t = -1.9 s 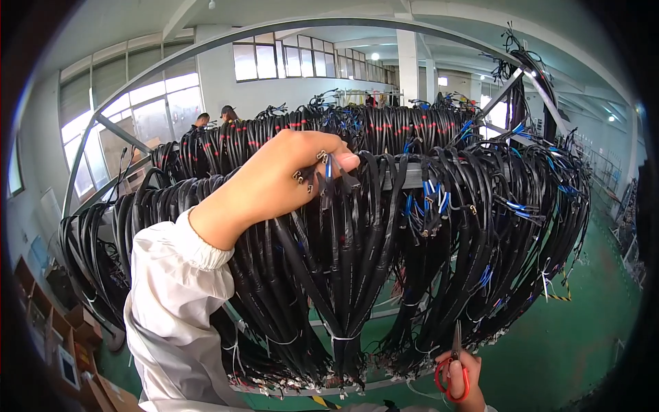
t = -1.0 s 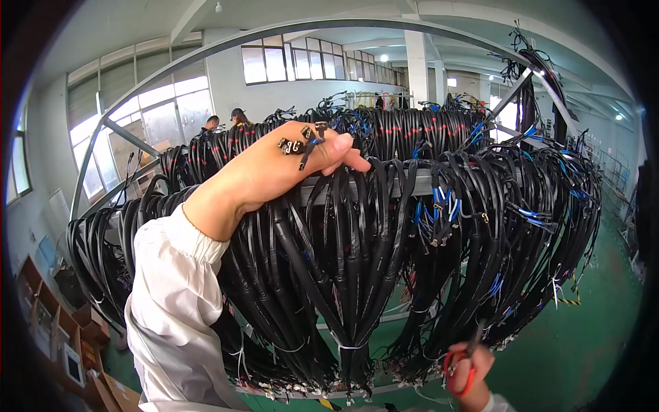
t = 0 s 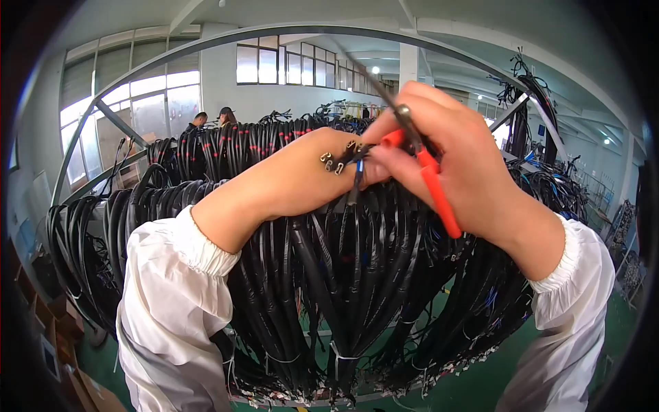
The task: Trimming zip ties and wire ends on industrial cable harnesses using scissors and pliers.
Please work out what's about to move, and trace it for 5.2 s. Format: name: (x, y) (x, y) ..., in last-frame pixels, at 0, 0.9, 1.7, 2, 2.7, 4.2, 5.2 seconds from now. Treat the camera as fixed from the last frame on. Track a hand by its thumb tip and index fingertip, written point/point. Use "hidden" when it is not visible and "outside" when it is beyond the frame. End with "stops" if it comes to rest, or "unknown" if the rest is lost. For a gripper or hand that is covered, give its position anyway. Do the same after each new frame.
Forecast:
red-handled scissors: (418, 146) (432, 139) (390, 159) (381, 170) (381, 171) (412, 186) (539, 212)
bunch of black wires with brass terminals: (348, 160) (362, 156) (345, 142) (338, 144) (339, 136) (374, 179) hidden
left hand: (379, 175)/(367, 174) (366, 166)/(368, 152) (339, 145)/(341, 131) (337, 143)/(341, 129) (344, 142)/(346, 134) (362, 184)/(371, 198) (431, 172)/(431, 170)
right hand: (382, 156)/(383, 139) (404, 144)/(411, 132) (391, 164)/(400, 158) (379, 175)/(399, 171) (380, 177)/(401, 173) (417, 188)/(425, 172) (521, 209)/(525, 221)

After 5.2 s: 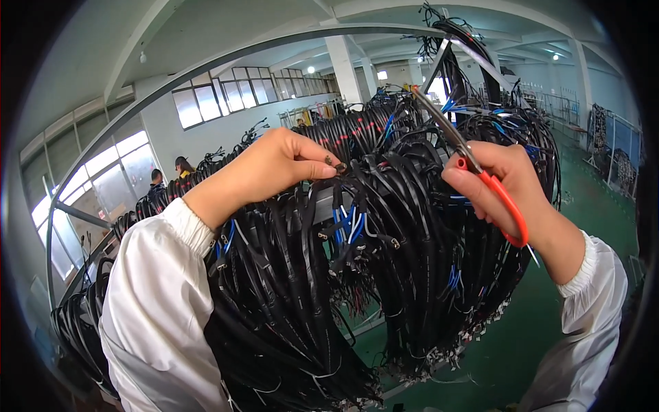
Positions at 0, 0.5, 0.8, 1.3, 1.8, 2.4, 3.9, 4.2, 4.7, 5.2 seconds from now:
red-handled scissors: (475, 169) (525, 238) (486, 345) (479, 363) (492, 376) (480, 380) (373, 331) (362, 308) (358, 307) (364, 309)
black wire with sleeved terminal: (338, 166) (340, 164) (321, 164) hidden hidden hidden hidden hidden hidden hidden
blue wire ends with black connectors: hidden hidden hidden hidden (360, 244) (370, 247) (346, 273) (338, 279) (343, 278) (337, 275)
left hand: (333, 173)/(335, 169) (333, 172)/(339, 169) (318, 155)/(323, 157) (397, 366)/(404, 327) (324, 261)/(349, 232) (367, 264)/(368, 236) (331, 264)/(343, 274) (323, 258)/(338, 279) stops
right hand: (448, 175)/(462, 185) (501, 249)/(493, 248) (467, 359)/(462, 351) (470, 373)/(459, 371) (486, 379)/(478, 384) (474, 380)/(465, 387) (360, 329)/(370, 312) (351, 305)/(361, 285) (349, 309)/(360, 283) (355, 307)/(366, 287)

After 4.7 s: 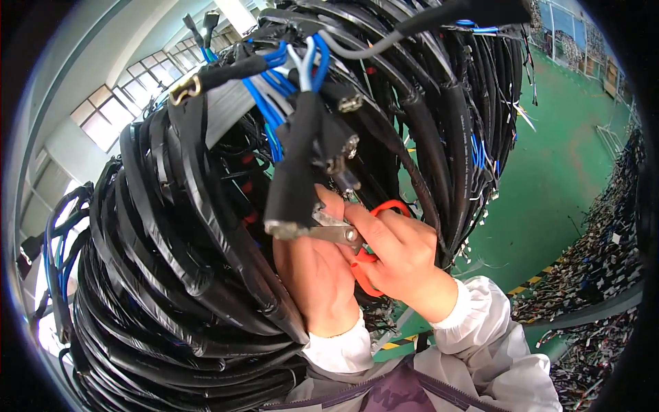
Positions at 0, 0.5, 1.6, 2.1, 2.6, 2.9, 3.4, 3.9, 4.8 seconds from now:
red-handled scissors: (358, 241) (369, 240) (365, 235) (384, 227) (385, 236) (395, 263) (540, 297) (531, 298) (516, 239)
blue wire ends with black connectors: (321, 209) (310, 208) (312, 188) (313, 185) (320, 200) (319, 209) hidden hidden hidden
left hand: (280, 196)/(314, 214) (278, 191)/(314, 218) (284, 195)/(314, 230) (286, 191)/(319, 232) (298, 193)/(329, 207) (296, 201)/(329, 235) (366, 210)/(358, 189) (407, 228)/(383, 195) (419, 228)/(422, 228)
right hand: (347, 247)/(348, 206) (354, 242)/(358, 208) (364, 232)/(361, 203) (368, 231)/(381, 206) (379, 238)/(376, 205) (368, 266)/(377, 228) (541, 290)/(528, 284) (514, 299)/(523, 282) (501, 240)/(499, 237)

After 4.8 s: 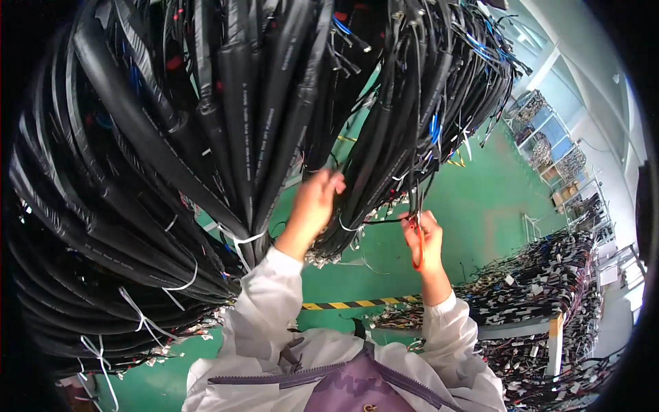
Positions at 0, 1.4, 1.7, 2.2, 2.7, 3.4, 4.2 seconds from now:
red-handled scissors: (418, 229) (414, 296) (415, 294) (395, 285) (417, 286) (419, 286) (414, 278)
black cable leads with blue-tipped connectors: (410, 214) (407, 289) (405, 290) (385, 273) (404, 275) (407, 279) (401, 276)
black leads with sleeved connectors: (332, 177) (367, 302) (368, 298) hidden hidden hidden hidden
left hand: (336, 178)/(337, 181) (351, 255)/(354, 269) (348, 248)/(358, 257) (366, 246)/(379, 233) (308, 161)/(299, 146) (325, 178)/(317, 195) (315, 168)/(305, 189)
right hand: (404, 224)/(403, 220) (417, 284)/(404, 287) (413, 285)/(397, 293) (380, 290)/(378, 287) (400, 292)/(397, 290) (405, 295)/(403, 290) (400, 293)/(396, 284)

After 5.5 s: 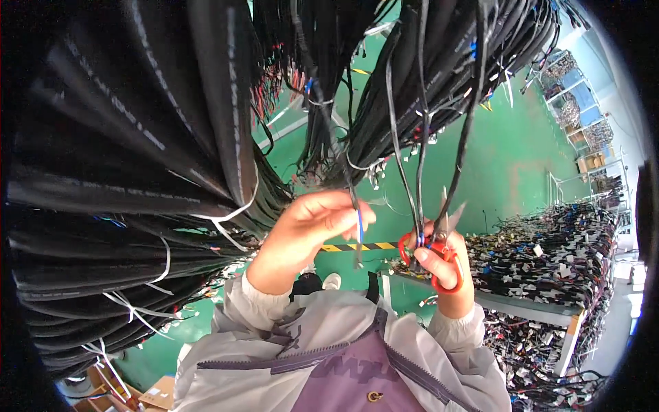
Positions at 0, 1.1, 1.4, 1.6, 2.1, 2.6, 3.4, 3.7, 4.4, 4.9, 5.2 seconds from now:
red-handled scissors: (437, 242) (443, 247) (438, 245) (446, 245) (454, 259) (437, 264) (440, 273) (421, 274) (365, 292) (272, 176) (342, 205)
thin black lead with metal terminals: hidden hidden hidden hidden (331, 178) (321, 216) hidden hidden hidden hidden hidden
bunch of black leads with blue ends: hidden hidden hidden hidden hidden hidden hidden (175, 197) (188, 219) (198, 235) (252, 287)
thin black lead with connector: hidden hidden hidden hidden hidden hidden hidden hidden hidden (256, 134) (316, 173)
left hand: (351, 215)/(369, 213) (301, 170)/(284, 152) (326, 129)/(324, 113) (366, 109)/(369, 97) (316, 155)/(330, 173) (313, 188)/(334, 193) (258, 267)/(234, 256) (200, 198)/(168, 175) (179, 136)/(178, 120) (204, 224)/(216, 231) (246, 274)/(275, 279)
right hand: (416, 253)/(415, 244) (422, 246)/(414, 238) (425, 242)/(418, 236) (431, 242)/(424, 237) (439, 255)/(434, 250) (420, 263)/(416, 258) (428, 272)/(421, 267) (409, 272)/(403, 269) (352, 296)/(352, 278) (256, 178)/(263, 156) (315, 214)/(321, 205)

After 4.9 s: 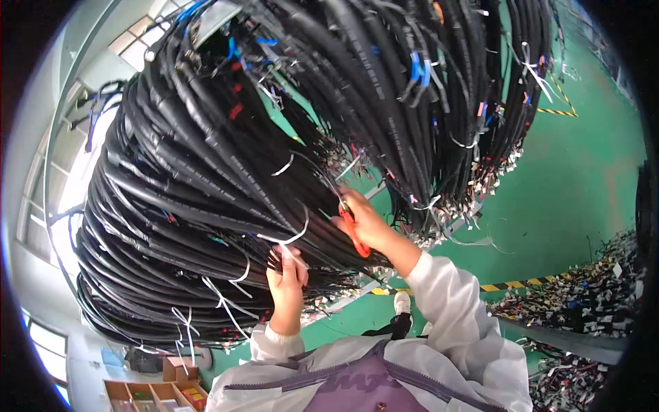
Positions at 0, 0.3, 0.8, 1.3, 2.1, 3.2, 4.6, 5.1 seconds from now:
red-handled scissors: (348, 218) (400, 240) (395, 260) (387, 253) (386, 242) (393, 247) (322, 254) (323, 230)
bunch of black leads with blue ends: (280, 257) (310, 297) (346, 308) (337, 304) (334, 270) (317, 294) hidden hidden
thin black lead with connector: (332, 185) (376, 213) (372, 260) (364, 258) (361, 247) (371, 247) hidden hidden
black lead with blue wire end: hidden hidden hidden hidden hidden hidden (290, 199) (294, 249)
left hand: (284, 250)/(294, 257) (304, 285)/(332, 295) (325, 282)/(352, 303) (315, 279)/(329, 296) (310, 265)/(323, 264) (297, 271)/(311, 257) (305, 224)/(295, 214) (286, 268)/(313, 284)
right hand: (334, 220)/(339, 202) (378, 247)/(382, 240) (384, 259)/(359, 253) (384, 242)/(347, 245) (379, 230)/(343, 232) (386, 241)/(358, 236) (317, 241)/(304, 240) (306, 230)/(313, 228)

